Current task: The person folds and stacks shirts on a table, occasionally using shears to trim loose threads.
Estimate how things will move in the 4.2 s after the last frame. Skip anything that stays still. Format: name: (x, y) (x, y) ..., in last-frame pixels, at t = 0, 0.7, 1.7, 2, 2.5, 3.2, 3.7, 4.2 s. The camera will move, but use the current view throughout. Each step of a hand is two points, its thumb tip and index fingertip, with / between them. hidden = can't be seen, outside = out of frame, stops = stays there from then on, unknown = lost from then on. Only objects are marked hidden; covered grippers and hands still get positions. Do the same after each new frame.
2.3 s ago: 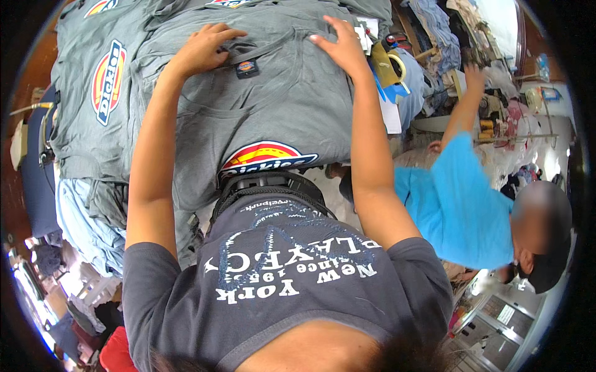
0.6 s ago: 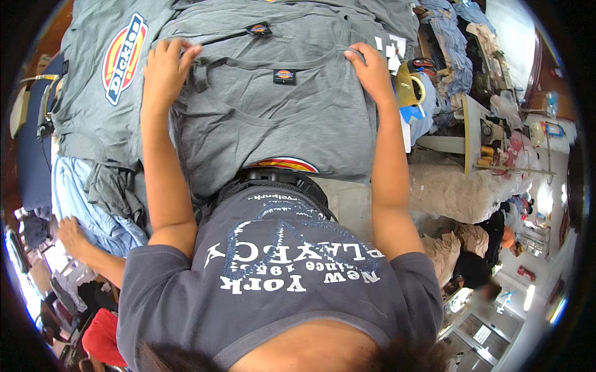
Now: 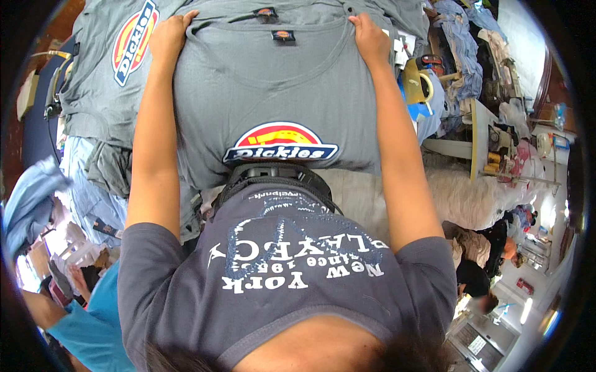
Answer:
gray Dickies tank top: (279, 116) (278, 114) (272, 110) (278, 109) (279, 106) (278, 102) (276, 108) (280, 109)
left hand: (197, 16)/(183, 22) (196, 13)/(186, 13) (239, 108)/(242, 86) (211, 69)/(204, 44) (205, 15)/(197, 9) (202, 15)/(188, 9) (190, 170)/(182, 166) (174, 172)/(172, 166)
right hand: (351, 21)/(362, 27) (359, 15)/(368, 16) (284, 118)/(279, 91) (334, 68)/(345, 44) (346, 22)/(353, 12) (343, 14)/(354, 9) (390, 158)/(396, 152) (367, 162)/(382, 153)

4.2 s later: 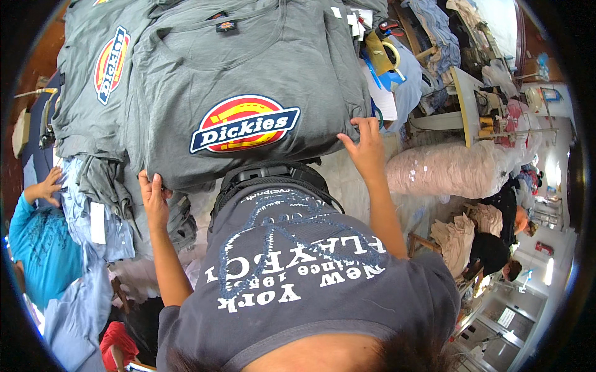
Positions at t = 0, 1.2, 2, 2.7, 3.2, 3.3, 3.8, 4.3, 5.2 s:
gray Dickies tank top: (247, 102) (254, 109) (240, 113) (247, 106) (245, 101) (244, 98) (244, 98) (247, 107) (240, 101)
left hand: (157, 176)/(155, 172) (124, 140)/(122, 143) (73, 81)/(61, 76) (167, 34)/(156, 35) (153, 22)/(147, 25) (153, 16)/(147, 19) (299, 100)/(300, 63) (301, 107)/(299, 69) (160, 31)/(149, 34)
right hand: (343, 138)/(356, 125) (371, 106)/(378, 100) (399, 8)/outside (286, 12)/(298, 8) outside outside (284, 1)/outside outside (284, 4)/(288, 1)

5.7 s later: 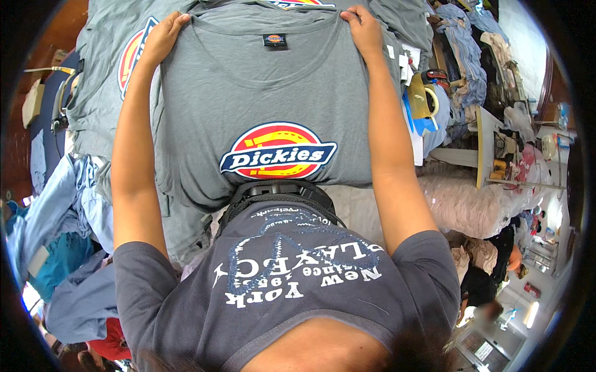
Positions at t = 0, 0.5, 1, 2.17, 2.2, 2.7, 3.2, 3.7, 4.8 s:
gray Dickies tank top: (277, 117) (276, 119) (268, 235) (277, 139) (277, 139) (275, 137) (272, 129) stops
left hand: (188, 16)/(184, 22) (167, 10)/(157, 14) (73, 174)/(71, 161) (225, 119)/(216, 91) (222, 115)/(214, 87) (190, 54)/(184, 39) (195, 45)/(179, 47) (347, 144)/(350, 106) (343, 141)/(342, 103)
right hand: (348, 13)/(352, 14) outside (477, 133)/(477, 119) (320, 104)/(325, 79) (322, 99)/(327, 75) (335, 52)/(336, 34) (331, 30)/(339, 25) (340, 27)/(341, 26) (318, 16)/(325, 14)

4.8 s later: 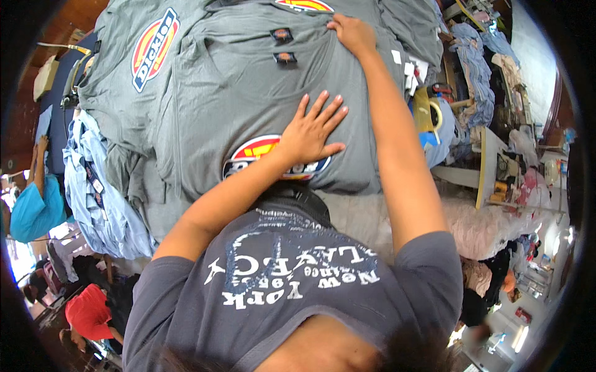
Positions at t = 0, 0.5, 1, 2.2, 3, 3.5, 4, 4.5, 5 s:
gray Dickies tank top: (277, 128) (278, 127) (277, 106) (274, 119) (273, 125) (274, 123) (274, 113) (270, 115) (270, 130)
left hand: (344, 147)/(346, 110) (208, 44)/(197, 37) outside (210, 37)/(206, 30) (216, 82)/(205, 58) (211, 30)/(204, 24) outside outside outside
right hand: (330, 24)/(337, 22) (340, 33)/(347, 32) (388, 2)/(392, 6) (340, 35)/(346, 28) (320, 97)/(332, 74) (336, 41)/(342, 27) (379, 10)/(382, 7) (403, 5)/(405, 6) (441, 33)/(436, 20)

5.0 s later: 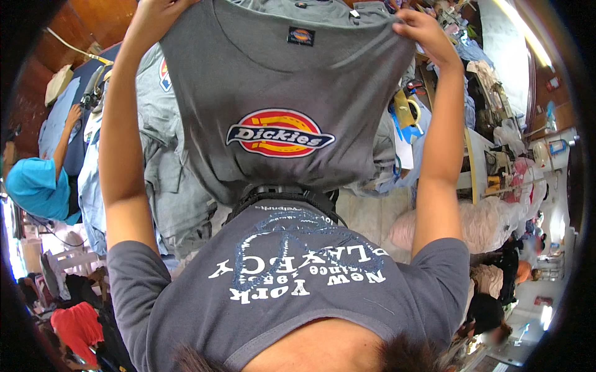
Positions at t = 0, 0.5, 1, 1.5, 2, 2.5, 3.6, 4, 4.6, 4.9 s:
gray Dickies tank top: (281, 112) (300, 156) (290, 150) (293, 155) (294, 153) (291, 125) (287, 130) (287, 127) (284, 134) (285, 132)
left hand: outside (230, 56)/(223, 54) (280, 134)/(285, 120) (272, 144)/(267, 113) (241, 80)/(234, 70) (218, 34)/(209, 32) (235, 47)/(223, 51) (222, 50)/(211, 44) (200, 185)/(192, 181) (190, 181)/(186, 177)
right hand: (395, 31)/(393, 25) (389, 79)/(392, 74) (303, 141)/(306, 119) (332, 138)/(338, 118) (352, 92)/(357, 82) (348, 45)/(356, 43) (332, 51)/(339, 49) (339, 49)/(343, 39) (380, 192)/(381, 175) (370, 181)/(378, 172)

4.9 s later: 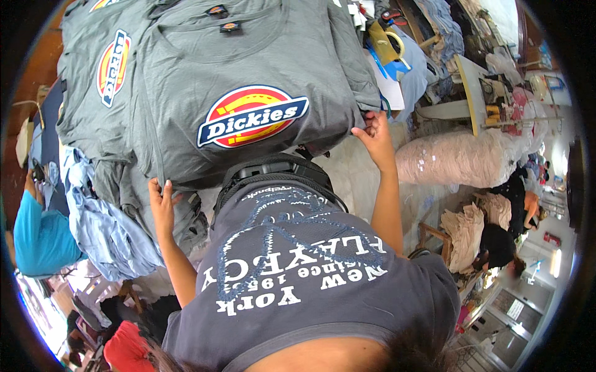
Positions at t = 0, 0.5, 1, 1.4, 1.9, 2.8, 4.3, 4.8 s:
gray Dickies tank top: (250, 95) (247, 111) (252, 117) (230, 77) (180, 33) outside (235, 130) (242, 74)
left hand: (166, 184)/(161, 180) (148, 190)/(144, 182) (158, 192)/(151, 180) (39, 140)/(40, 124) unknown
right hand: (355, 130)/(364, 118) (369, 143)/(374, 142) (361, 148)/(365, 143) (467, 37)/(455, 19) unknown

